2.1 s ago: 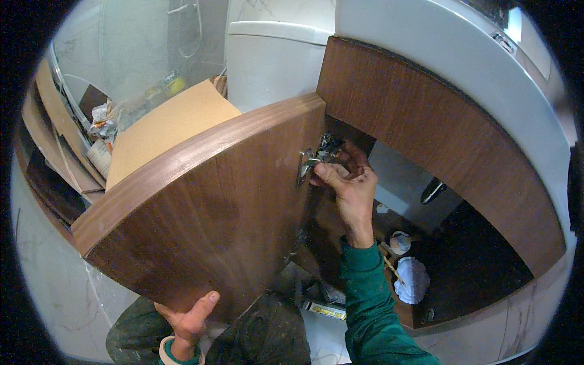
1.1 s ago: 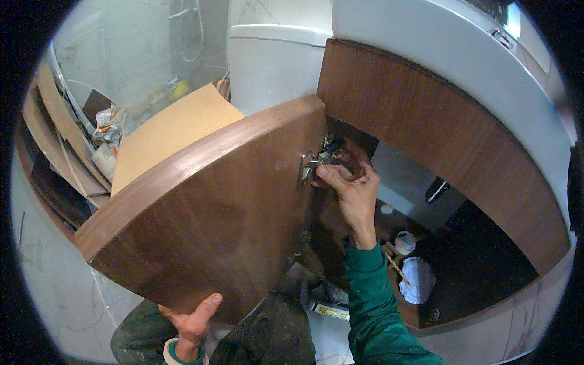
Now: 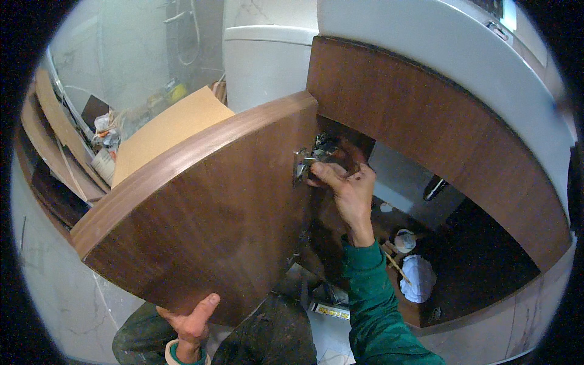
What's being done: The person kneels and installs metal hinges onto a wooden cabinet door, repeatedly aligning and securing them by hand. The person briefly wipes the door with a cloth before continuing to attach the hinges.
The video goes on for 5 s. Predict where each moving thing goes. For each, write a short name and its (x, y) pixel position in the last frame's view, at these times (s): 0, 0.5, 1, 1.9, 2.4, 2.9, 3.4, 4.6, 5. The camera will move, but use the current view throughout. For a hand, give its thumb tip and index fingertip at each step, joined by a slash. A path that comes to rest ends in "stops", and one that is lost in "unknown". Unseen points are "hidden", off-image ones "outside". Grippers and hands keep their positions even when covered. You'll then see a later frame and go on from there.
brown wooden cabinet door with hinges: (210, 214) (209, 215) (219, 222) (215, 221) (212, 217) (207, 227) (206, 228) (216, 222) (218, 223)
left hand: (209, 301)/(178, 269) (215, 301)/(179, 273) (223, 303)/(198, 281) (219, 301)/(202, 288) (216, 300)/(192, 281) (216, 309)/(179, 285) (213, 307)/(175, 287) (227, 307)/(189, 285) (216, 296)/(206, 289)
right hand: (317, 163)/(336, 141) (313, 167)/(326, 156) (320, 169)/(325, 160) (314, 166)/(331, 144) (313, 166)/(336, 139) (303, 172)/(330, 141) (306, 169)/(323, 158) (310, 164)/(327, 161) (312, 162)/(322, 162)

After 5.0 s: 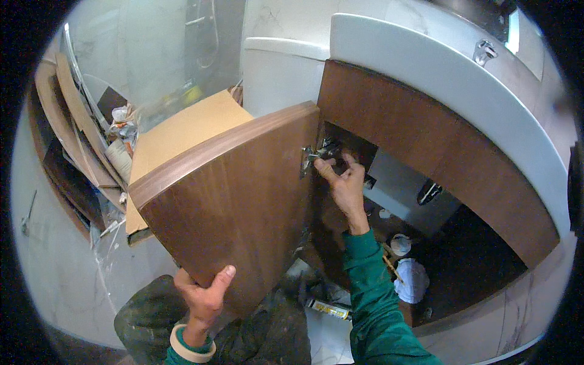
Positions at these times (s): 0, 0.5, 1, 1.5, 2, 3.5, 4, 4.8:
brown wooden cabinet door with hinges: (235, 203) (236, 199) (237, 199) (236, 199) (237, 196) (245, 210) (253, 204) (244, 226)
left hand: (226, 267)/(217, 260) (223, 261)/(217, 256) (229, 262)/(217, 249) (229, 261)/(220, 251) (228, 263)/(216, 245) (244, 273)/(237, 260) (242, 264)/(237, 253) (238, 293)/(220, 269)
right hand: (317, 160)/(326, 161) (319, 161)/(330, 158) (320, 160)/(328, 154) (346, 134)/(351, 131) (343, 126)/(348, 123) (320, 161)/(331, 154) (320, 160)/(343, 146) (322, 178)/(347, 157)

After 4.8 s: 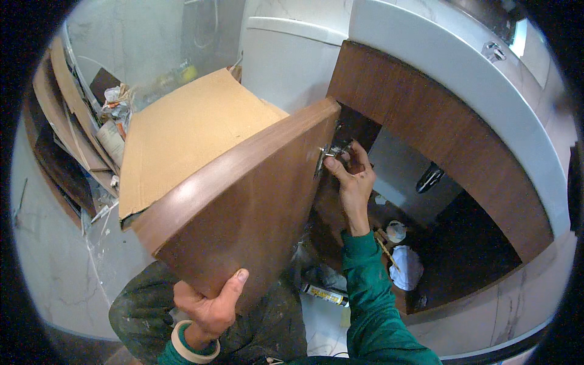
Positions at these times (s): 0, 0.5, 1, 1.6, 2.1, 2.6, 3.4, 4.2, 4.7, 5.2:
brown wooden cabinet door with hinges: (245, 208) (238, 282) (222, 289) (228, 315) (233, 282) (184, 292) (220, 290) (252, 287) (249, 299) (242, 299)
left hand: (239, 280)/(220, 255) (217, 339)/(187, 313) (190, 341)/(153, 317) outside/(133, 306) (160, 327)/(172, 270) (129, 329)/(119, 291) (169, 330)/(132, 284) (223, 341)/(217, 322) (226, 345)/(221, 322) (234, 335)/(226, 321)
right hand: (326, 159)/(351, 139) (306, 225)/(330, 185) (304, 240)/(328, 199) (315, 249)/(343, 199) (328, 241)/(355, 206) (281, 244)/(337, 205) (313, 234)/(345, 203) (346, 216)/(336, 196) (325, 216)/(307, 210) (241, 283)/(336, 183)

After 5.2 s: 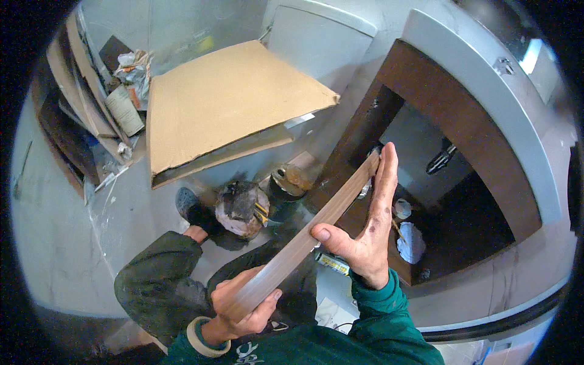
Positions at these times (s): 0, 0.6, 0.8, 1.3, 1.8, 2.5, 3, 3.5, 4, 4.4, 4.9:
brown wooden cabinet door with hinges: (301, 248) (262, 231) (264, 227) (248, 228) (265, 226) (307, 255) (317, 246) (308, 245) (298, 226) (295, 206) (293, 203)
white cloth: (411, 243) (411, 243) (411, 243) (406, 240) (420, 236) (395, 202) (400, 199) (387, 211) (342, 228) (292, 270) (280, 251)
left hand: (274, 294)/(267, 279) (222, 279)/(217, 263) (222, 283)/(204, 256) (197, 283)/(189, 259) (230, 287)/(219, 263) (284, 298)/(277, 282) (278, 301)/(274, 284) (275, 298)/(278, 289) (273, 285)/(263, 267) (267, 268)/(259, 242) (262, 259)/(256, 244)
right hand: (319, 225)/(395, 145) (377, 232)/(378, 228) (414, 240)/(414, 236) (405, 232)/(408, 228) (420, 224)/(424, 224) (392, 185)/(391, 171) (408, 176)/(404, 169) (389, 196)/(389, 184) (360, 211)/(362, 203) (303, 262)/(304, 249) (256, 286)/(261, 263)

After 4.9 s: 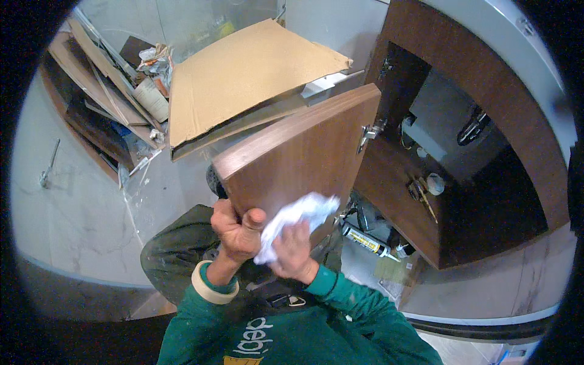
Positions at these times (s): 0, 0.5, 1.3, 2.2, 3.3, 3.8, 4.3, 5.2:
brown wooden cabinet door with hinges: (297, 164) (332, 169) (308, 180) (311, 203) (256, 188) (237, 190) (163, 214) (208, 206)
white cloth: (294, 219) (325, 204) (425, 142) (436, 217) (392, 282) (411, 255) (378, 259) (458, 226)
left hand: (258, 218)/(262, 207) (278, 241)/(275, 209) (274, 216)/(262, 201) (270, 248)/(263, 232) (178, 235)/(169, 218) (157, 245)/(140, 226) (92, 267)/(74, 256) (140, 248)/(121, 229)
right hand: (269, 254)/(272, 229) (293, 237)/(290, 220) (416, 161)/(427, 135) (466, 195)/(454, 190) (394, 263)/(394, 264) (421, 236)/(413, 233) (382, 239)/(378, 236) (472, 206)/(473, 206)

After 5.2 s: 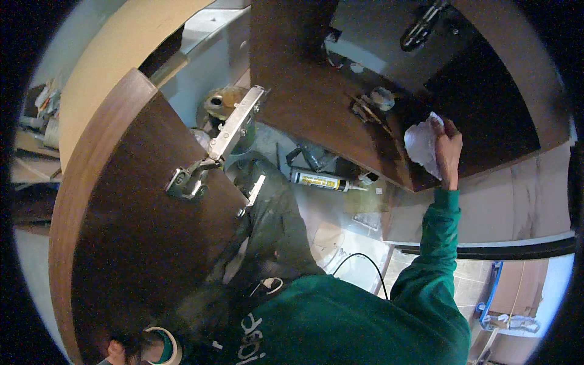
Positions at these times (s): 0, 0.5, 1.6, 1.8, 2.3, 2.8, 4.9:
brown wooden cabinet door with hinges: (141, 233) (162, 215) (158, 212) (147, 204) (119, 131) (119, 100) (132, 84)
white cloth: (423, 146) (405, 145) (404, 151) stops
left hand: (114, 318)/(92, 311) (140, 310)/(105, 279) (138, 301)/(85, 271) (130, 300)/(75, 273) (94, 261)/(50, 243) (79, 218)/(51, 198) (83, 168)/(63, 147)
right hand: (434, 119)/(434, 118) (416, 131)/(407, 129) (248, 137)/(272, 69) (241, 116)/(271, 53) (257, 24)/outside (256, 11)/outside (253, 7)/outside

